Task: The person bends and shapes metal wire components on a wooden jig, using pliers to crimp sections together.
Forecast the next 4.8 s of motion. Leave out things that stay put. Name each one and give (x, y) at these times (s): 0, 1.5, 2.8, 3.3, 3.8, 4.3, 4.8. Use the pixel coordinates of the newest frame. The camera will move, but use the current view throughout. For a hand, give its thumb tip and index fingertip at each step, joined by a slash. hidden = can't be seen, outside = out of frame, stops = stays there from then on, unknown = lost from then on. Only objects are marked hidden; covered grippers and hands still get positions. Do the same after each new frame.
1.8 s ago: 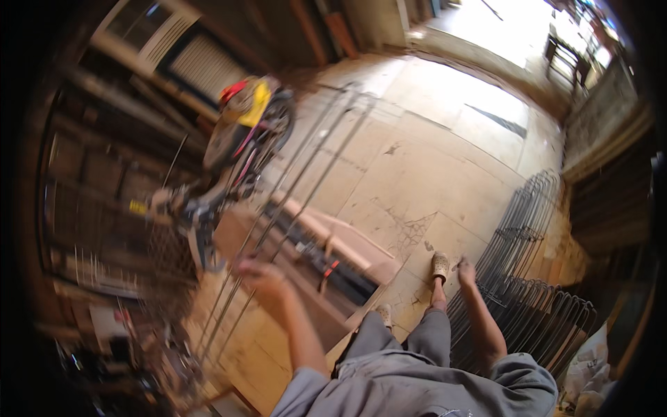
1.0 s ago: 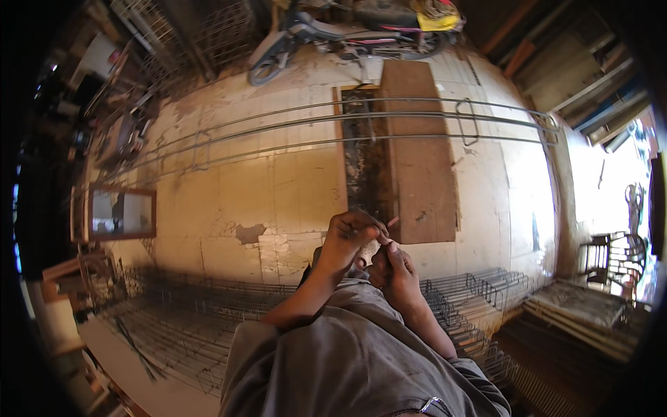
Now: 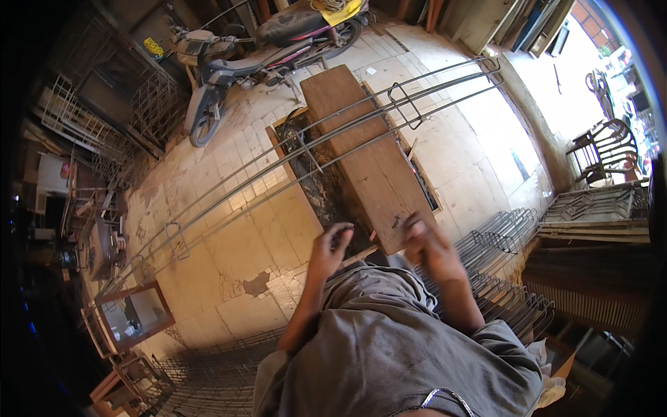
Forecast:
thin orange wooden measuring stick: (372, 236) (305, 242) (418, 165) (351, 154) stops
rectangular steel wire stirrup: (310, 152) (310, 152) (303, 147) (262, 173) stops
left hand: (353, 234)/(349, 228) (265, 306)/(265, 305) (329, 177)/(322, 161) (286, 199)/(281, 189) (282, 202)/(275, 188) (286, 203)/(279, 192) (286, 198)/(282, 192)
right hand: (413, 223)/(407, 233) (411, 200)/(411, 195) (428, 171)/(420, 158) (360, 167)/(336, 156) (355, 164)/(333, 155) (357, 164)/(342, 156) (355, 163)/(340, 154)

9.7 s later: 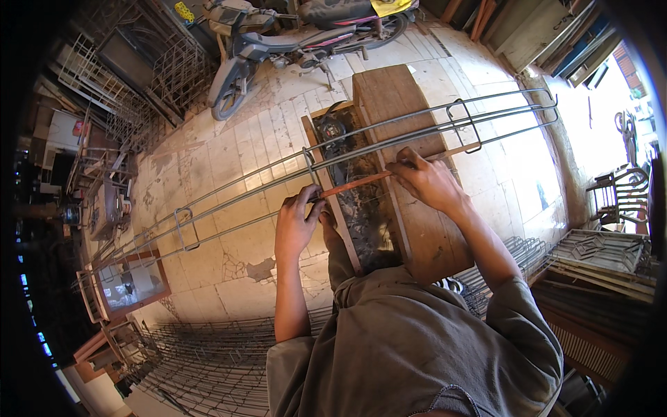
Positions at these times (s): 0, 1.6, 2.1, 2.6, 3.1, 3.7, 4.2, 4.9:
short thin tie wire: hidden hidden hidden hidden (316, 252) (317, 243) (323, 241) (329, 215)
left hand: (321, 203)/(315, 189) (300, 221)/(287, 202) (291, 237)/(279, 221) (340, 255)/(339, 229) (306, 248)/(314, 249) (308, 232)/(310, 230) (315, 232)/(315, 227) (315, 205)/(314, 197)
right hand: (402, 179)/(393, 168) (455, 199)/(455, 197) (471, 202)/(471, 202) (454, 255)/(452, 251) (322, 261)/(316, 275) (321, 252)/(323, 254) (326, 253)/(329, 258) (339, 227)/(342, 228)

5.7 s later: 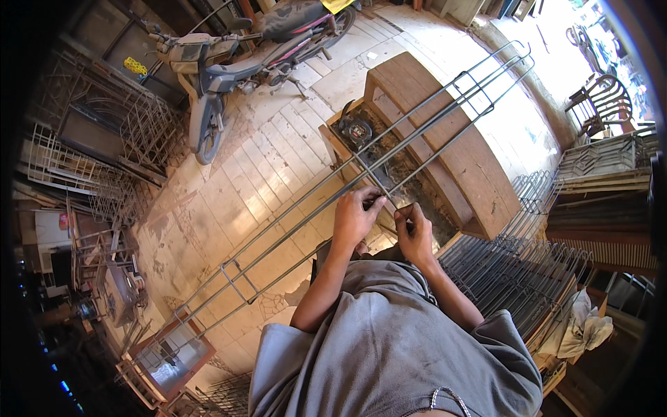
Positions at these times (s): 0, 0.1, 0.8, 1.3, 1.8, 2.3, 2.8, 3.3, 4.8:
left hand: (384, 198)/(379, 194) (384, 198)/(377, 195) (385, 198)/(380, 197) (386, 200)/(380, 196) (394, 196)/(379, 195) (394, 195)/(380, 199) (393, 195)/(380, 199) (394, 195)/(382, 197) (384, 198)/(372, 206)
right hand: (399, 216)/(401, 215) (399, 217)/(400, 215) (395, 201)/(392, 182) (388, 182)/(381, 164) (385, 175)/(386, 157) (390, 169)/(392, 158) (393, 174)/(393, 170) (388, 172)/(386, 171) (387, 200)/(379, 190)

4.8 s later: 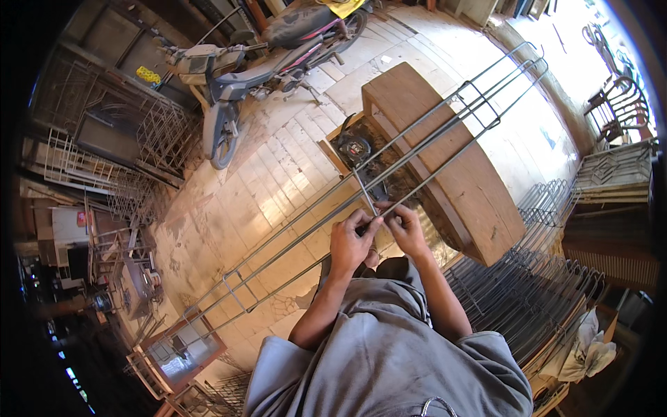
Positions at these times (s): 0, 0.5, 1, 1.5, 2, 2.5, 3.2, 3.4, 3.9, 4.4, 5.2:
rectangular steel wire stirrup: (365, 193) (361, 195) (363, 196) (366, 188) (369, 181) (360, 182) (363, 192) (363, 192) (362, 188) (354, 177) (345, 201)
left hand: (378, 218)/(367, 226) (373, 221)/(363, 228) (379, 218)/(367, 226) (385, 225)/(374, 219) (390, 230)/(378, 215) (380, 234)/(370, 220) (373, 218)/(371, 223) (370, 218)/(370, 226) (372, 212)/(367, 211) (365, 215)/(372, 210) (351, 234)/(344, 224)
right hand: (385, 219)/(377, 208) (377, 236)/(375, 215) (394, 237)/(386, 221) (386, 223)/(377, 205) (355, 226)/(336, 218) (341, 217)/(331, 206) (380, 225)/(380, 215) (381, 225)/(384, 218) (380, 240)/(377, 223) (368, 241)/(366, 227) (536, 211)/(536, 210)

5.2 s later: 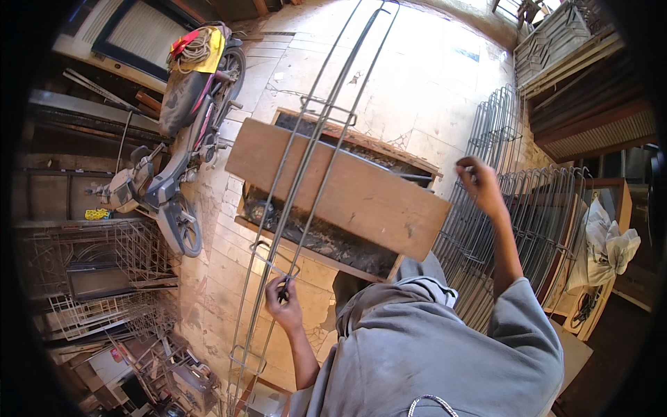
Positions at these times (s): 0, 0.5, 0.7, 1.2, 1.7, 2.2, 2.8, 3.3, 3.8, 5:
thin orange wooden measuring stick: hidden (355, 148) (369, 148) (410, 106) (322, 191) (325, 197) (324, 197) (393, 186) (381, 147) hidden
black and red pliers: hidden (400, 185) hidden hidden hidden hidden hidden hidden hidden (395, 166)
left hand: (293, 283)/(282, 279) (286, 289)/(282, 288) (291, 283)/(285, 281) (300, 272)/(290, 268) (300, 272)/(289, 270) (297, 280)/(288, 275) (298, 278)/(289, 275) (301, 275)/(287, 267) (298, 280)/(285, 273) (288, 286)/(282, 281)
right hand: (459, 169)/(460, 166) (406, 168)/(405, 156) (413, 160)/(408, 149) (467, 112)/(458, 106) (337, 167)/(323, 169) (342, 181)/(324, 183) (343, 179)/(323, 181) (435, 152)/(424, 143) (408, 159)/(400, 148) (418, 174)/(414, 161)

